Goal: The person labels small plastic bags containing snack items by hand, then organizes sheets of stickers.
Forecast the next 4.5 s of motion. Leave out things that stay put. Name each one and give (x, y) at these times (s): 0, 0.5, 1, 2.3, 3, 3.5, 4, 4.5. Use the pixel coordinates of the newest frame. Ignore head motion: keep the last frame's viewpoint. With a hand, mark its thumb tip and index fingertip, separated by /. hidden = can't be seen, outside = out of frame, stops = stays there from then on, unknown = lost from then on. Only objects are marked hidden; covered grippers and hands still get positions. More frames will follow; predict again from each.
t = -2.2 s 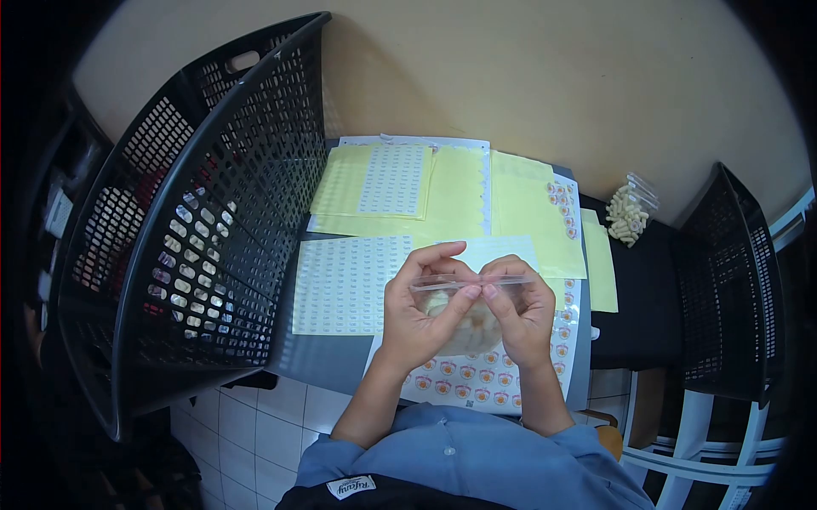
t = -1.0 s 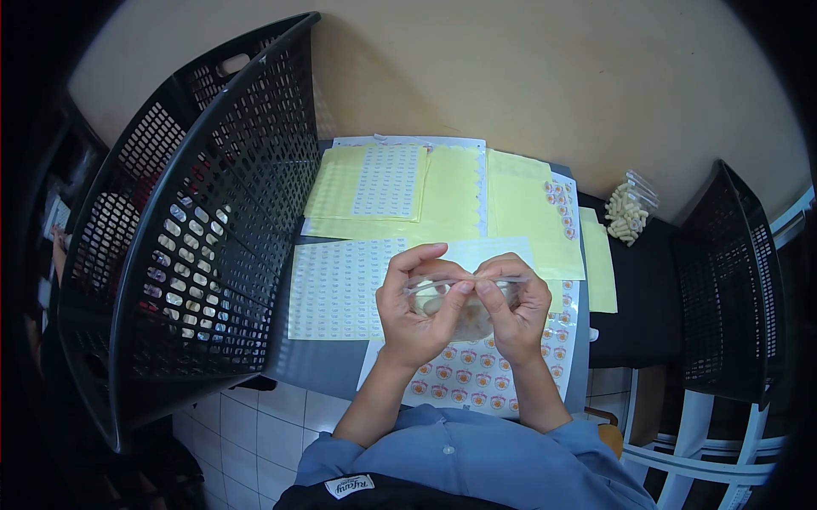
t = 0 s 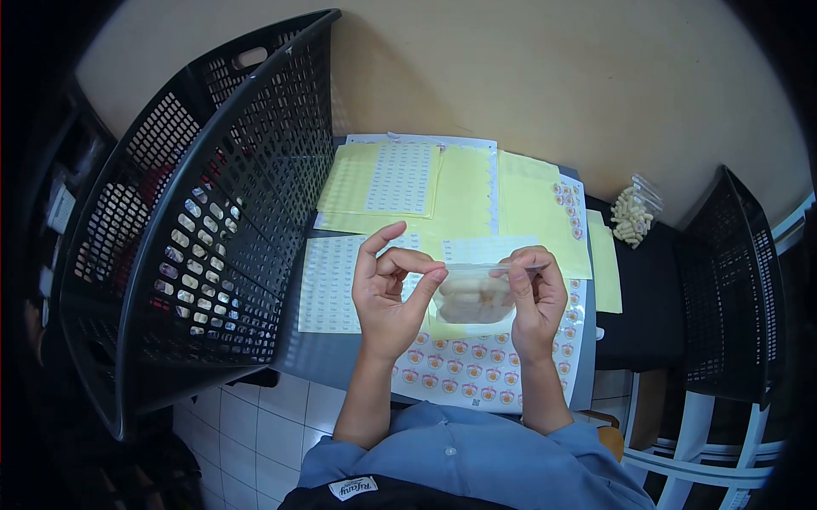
clear zip bag of pale snack sticks: (475, 295) (467, 303) (464, 295) (379, 328) (397, 335) (417, 335) (420, 339) (409, 327)
yellow sheet of small white labels: (485, 255) (485, 255) (485, 255) (485, 255) (471, 275) (483, 274) (484, 277) (508, 262)
left hand: (442, 272)/(395, 216) (478, 286)/(416, 206) (458, 272)/(392, 206) (377, 270)/(395, 281) (403, 278)/(416, 294) (422, 278)/(436, 295) (424, 281)/(438, 298) (393, 310)/(397, 297)
right hand: (513, 268)/(511, 268) (491, 284)/(497, 274) (488, 272)/(483, 267) (464, 318)/(469, 284) (441, 325)/(450, 296) (459, 316)/(462, 305) (459, 315)/(462, 311) (481, 300)/(481, 299)

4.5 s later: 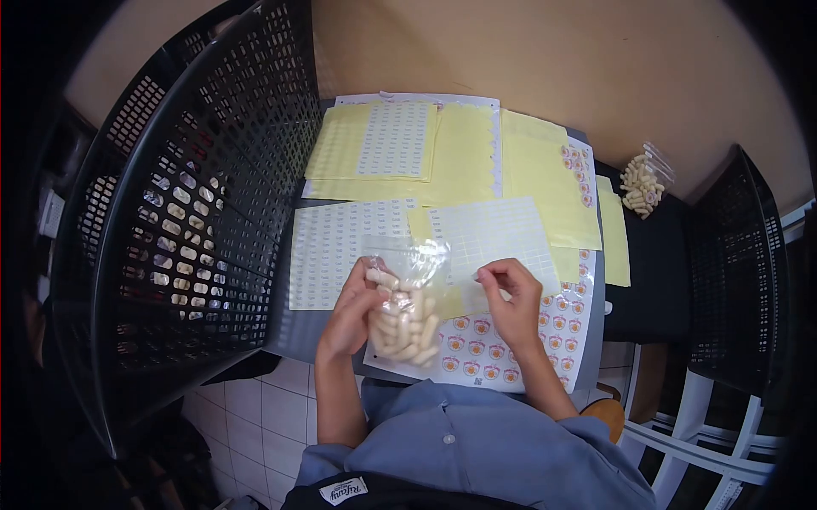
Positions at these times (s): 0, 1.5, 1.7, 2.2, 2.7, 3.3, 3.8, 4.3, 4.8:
clear zip bag of pale snack sticks: (405, 306) (458, 266) (463, 260) (505, 248) (468, 252) (470, 252) (468, 252) (469, 250) (459, 224)
small white printed label: (477, 277) (440, 264) (447, 262) (485, 244) (436, 220) (435, 220) (434, 220) (437, 224) (416, 230)
pink and orange logo sticker: (586, 200) (586, 200) (586, 200) (586, 200) (586, 200) (586, 200) (587, 199) (589, 210) (521, 226)
left hand: (386, 288)/(391, 272) (464, 298)/(450, 246) (470, 298)/(456, 243) (510, 279)/(495, 226) (455, 242)/(444, 217) (455, 243)/(445, 215) (456, 242)/(444, 215) (452, 241)/(449, 221) (455, 235)/(445, 204)
right hand: (484, 273)/(485, 273) (429, 299)/(440, 273) (432, 305)/(446, 272) (498, 290)/(510, 263) (593, 199)/(591, 189) (591, 204)/(587, 194) (590, 204)/(591, 199) (593, 214)/(598, 209) (529, 226)/(532, 237)

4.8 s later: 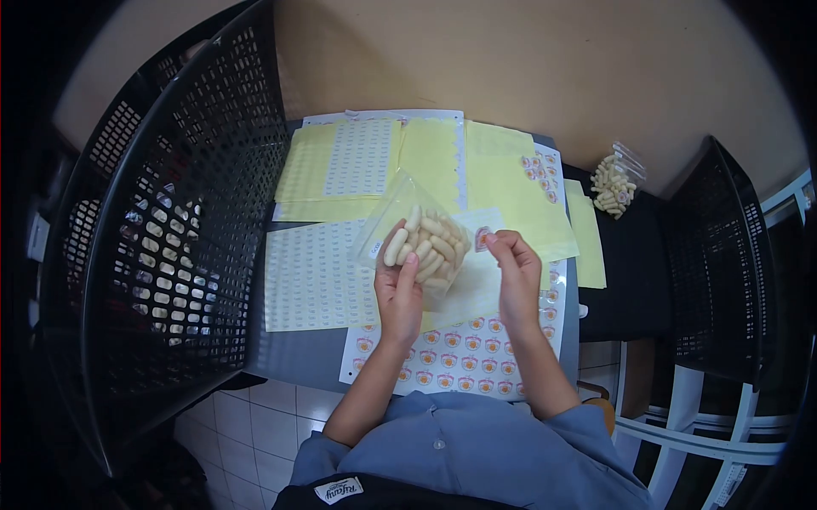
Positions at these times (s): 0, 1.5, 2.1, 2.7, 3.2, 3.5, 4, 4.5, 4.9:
clear zip bag of pale snack sticks: (419, 241) (416, 244) (479, 251) (635, 213) (616, 199) (617, 197) (616, 190) stops
small white printed label: (377, 250) (363, 261) (431, 236) (631, 183) hidden hidden hidden hidden hidden
pink and orange logo sticker: (483, 238) (433, 253) (493, 260) (630, 223) (614, 212) (619, 211) hidden hidden hidden
left hand: (414, 253)/(405, 222) (421, 256)/(383, 226) (493, 274)/(447, 221) (502, 274)/(464, 223) (417, 272)/(377, 242) (388, 283)/(345, 255) (233, 491)/(201, 482) unknown
right hand: (488, 238)/(492, 250) (438, 261)/(464, 264) (503, 263)/(536, 243) (631, 228)/(629, 224) (616, 214)/(622, 218) (619, 213)/(624, 213) (628, 213)/(647, 208) (107, 140)/(88, 139) (84, 241)/(74, 219)

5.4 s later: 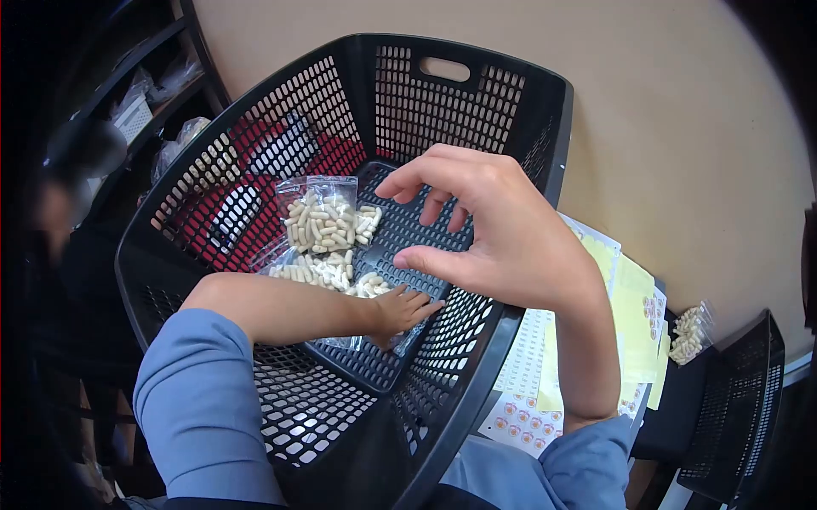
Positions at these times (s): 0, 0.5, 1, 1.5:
clear zip bag of pale snack sticks: (386, 306) (396, 241) (694, 179) (766, 335)
left hand: (380, 352)/(440, 304) (407, 237)/(402, 166) (709, 105)/outside (778, 332)/(776, 273)
right hand: (413, 249)/(399, 195) (496, 167)/(514, 128) (714, 223)/(705, 189) (747, 333)/(748, 310)

